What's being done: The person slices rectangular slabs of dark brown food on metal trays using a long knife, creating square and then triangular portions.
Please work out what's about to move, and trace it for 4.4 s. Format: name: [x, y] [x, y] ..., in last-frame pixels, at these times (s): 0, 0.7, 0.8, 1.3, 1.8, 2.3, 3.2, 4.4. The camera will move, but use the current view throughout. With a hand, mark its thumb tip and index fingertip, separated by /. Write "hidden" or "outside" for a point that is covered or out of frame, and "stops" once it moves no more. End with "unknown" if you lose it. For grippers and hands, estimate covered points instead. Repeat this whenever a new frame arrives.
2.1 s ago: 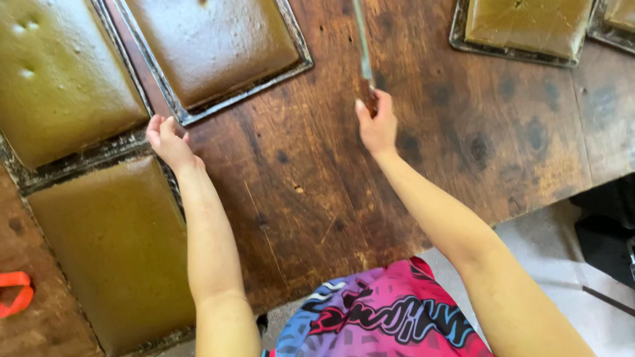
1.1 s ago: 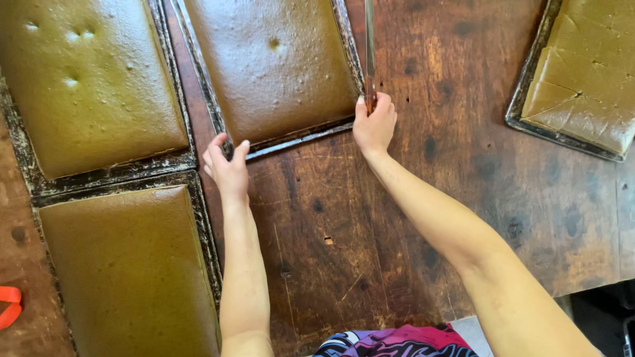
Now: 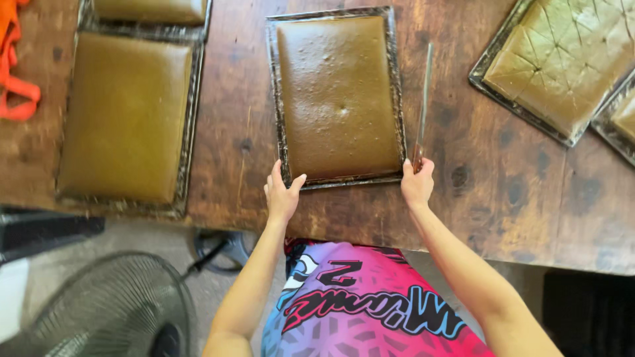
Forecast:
long knife with wooden handle: [424, 111] [435, 152] [448, 163] [341, 149] [309, 132] [313, 132] [318, 136] [357, 121]
metal tray with brown food slab: [337, 99] [336, 147] [339, 152] [343, 149] stops
left hand: [303, 178]/[278, 161] [297, 228]/[277, 220] [290, 229]/[284, 224] [305, 232]/[307, 237] [349, 244]/[304, 218] [352, 247]/[305, 211] stops
right hand: [407, 161]/[421, 160] [418, 205]/[432, 201] [424, 212]/[438, 209] [354, 196]/[355, 187] [335, 156]/[326, 166] [337, 159]/[329, 167] [343, 165]/[334, 172] [380, 148]/[368, 159]

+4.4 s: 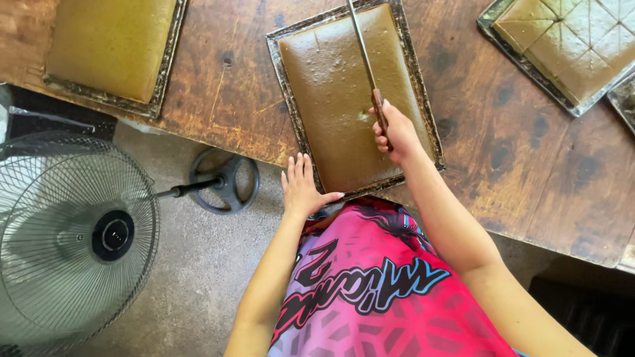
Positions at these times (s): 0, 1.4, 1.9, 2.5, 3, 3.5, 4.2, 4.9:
long knife with wooden handle: [369, 69] [334, 90] [335, 94] [333, 84] [334, 92] [341, 107] [352, 151] [356, 173]
right hand: [386, 101]/[372, 113] [353, 120]/[341, 130] [355, 127]/[346, 137] [352, 111]/[343, 126] [351, 120]/[344, 134] [357, 132]/[349, 146] [370, 178]/[360, 188] [374, 202]/[364, 211]

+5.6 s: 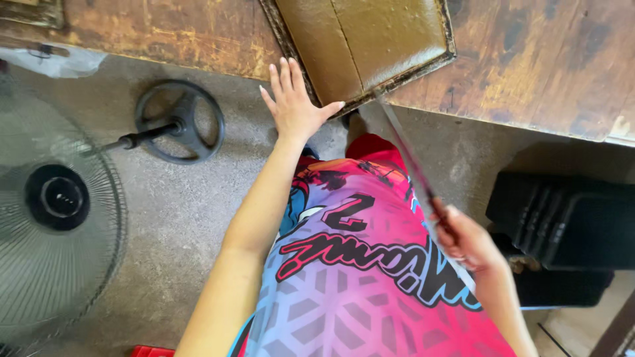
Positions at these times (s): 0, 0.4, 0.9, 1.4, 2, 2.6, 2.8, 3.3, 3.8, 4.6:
long knife with wooden handle: [417, 169] outside outside outside outside outside outside [400, 29] [393, 18] [480, 67]
metal tray with brown food slab: [359, 32] [359, 32] [359, 32] [359, 32] [359, 32] [359, 32] [359, 32] [359, 32] [359, 32] outside
left hand: [341, 107]/[289, 61] [346, 107]/[290, 55] [349, 119]/[299, 58] [352, 114]/[302, 52] [346, 111]/[302, 50] [348, 105]/[304, 46] [348, 104]/[304, 46] [346, 109]/[300, 47] [341, 111]/[296, 52] [315, 97]/[305, 105]
right hand: [455, 206]/[434, 212] [456, 3]/[432, 25] outside outside/[401, 3] outside outside [412, 0]/[398, 23] [427, 60]/[412, 79] [413, 48]/[403, 69] [488, 115]/[470, 123]

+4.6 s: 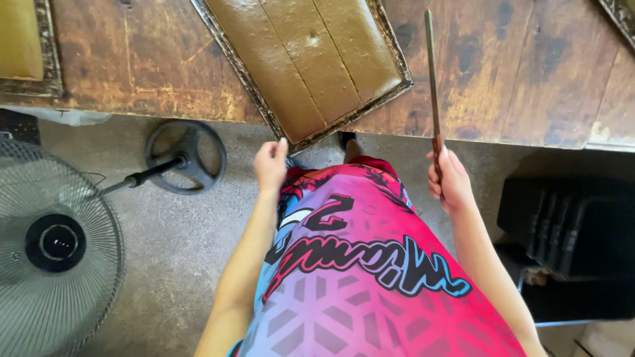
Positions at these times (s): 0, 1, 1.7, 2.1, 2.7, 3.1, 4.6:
long knife with wooden handle: [435, 104] outside [277, 39] [277, 42] [275, 43] [275, 42] [282, 57]
metal tray with brown food slab: [300, 45] [322, 16] outside stops
left hand: [285, 142]/[278, 148] [214, 70]/[215, 80] [282, 118]/[276, 117] [277, 144]/[267, 141] [273, 139]/[259, 135] [305, 116]/[254, 94] [304, 115]/[252, 95]
right hand: [446, 151]/[431, 157] [434, 39]/[437, 47] [316, 68]/[306, 85] [313, 67]/[307, 85] [314, 69]/[310, 86] [314, 71]/[312, 90] [322, 91]/[320, 111]

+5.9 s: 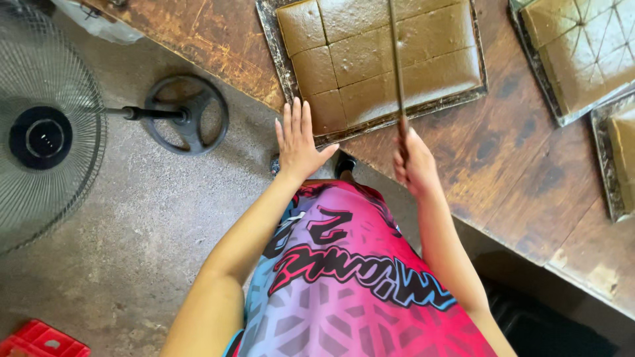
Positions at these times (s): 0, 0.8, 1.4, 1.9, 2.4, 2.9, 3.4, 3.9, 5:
long knife with wooden handle: [399, 84] [384, 56] [377, 57] [374, 59] [375, 62] [373, 59] [374, 72] [397, 192] [448, 56]
left hand: [336, 147]/[301, 101] [333, 145]/[297, 108] [368, 129]/[345, 76] [364, 121]/[338, 66] [363, 120]/[339, 67] [365, 121]/[339, 69] [362, 121]/[338, 70] [358, 122]/[336, 71] [356, 129]/[335, 80]
right hand: [413, 129]/[396, 142] [406, 98]/[391, 113] [397, 100]/[384, 116] [393, 96]/[380, 114] [394, 101]/[381, 121] [392, 94]/[379, 112] [387, 114]/[381, 121] [422, 238]/[406, 250] [463, 102]/[444, 113]

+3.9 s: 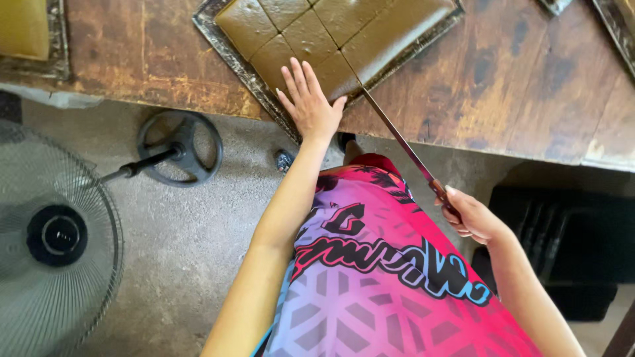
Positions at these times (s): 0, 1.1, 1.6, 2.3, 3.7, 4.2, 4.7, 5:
long knife with wooden handle: [411, 154] outside outside outside outside [346, 30] [427, 158] [475, 5]
left hand: [345, 101]/[302, 63] [346, 111]/[306, 74] [348, 100]/[311, 62] [364, 87]/[330, 41] [362, 79]/[330, 28] [362, 87]/[337, 30] [364, 84]/[346, 26] [381, 95]/[363, 32]
right hand: [453, 190]/[440, 207] [446, 36]/[430, 55] [409, 30]/[393, 53] [396, 44]/[384, 65] [386, 46]/[378, 68] [380, 76]/[373, 94] [471, 189]/[456, 207] [492, 69]/[470, 87]

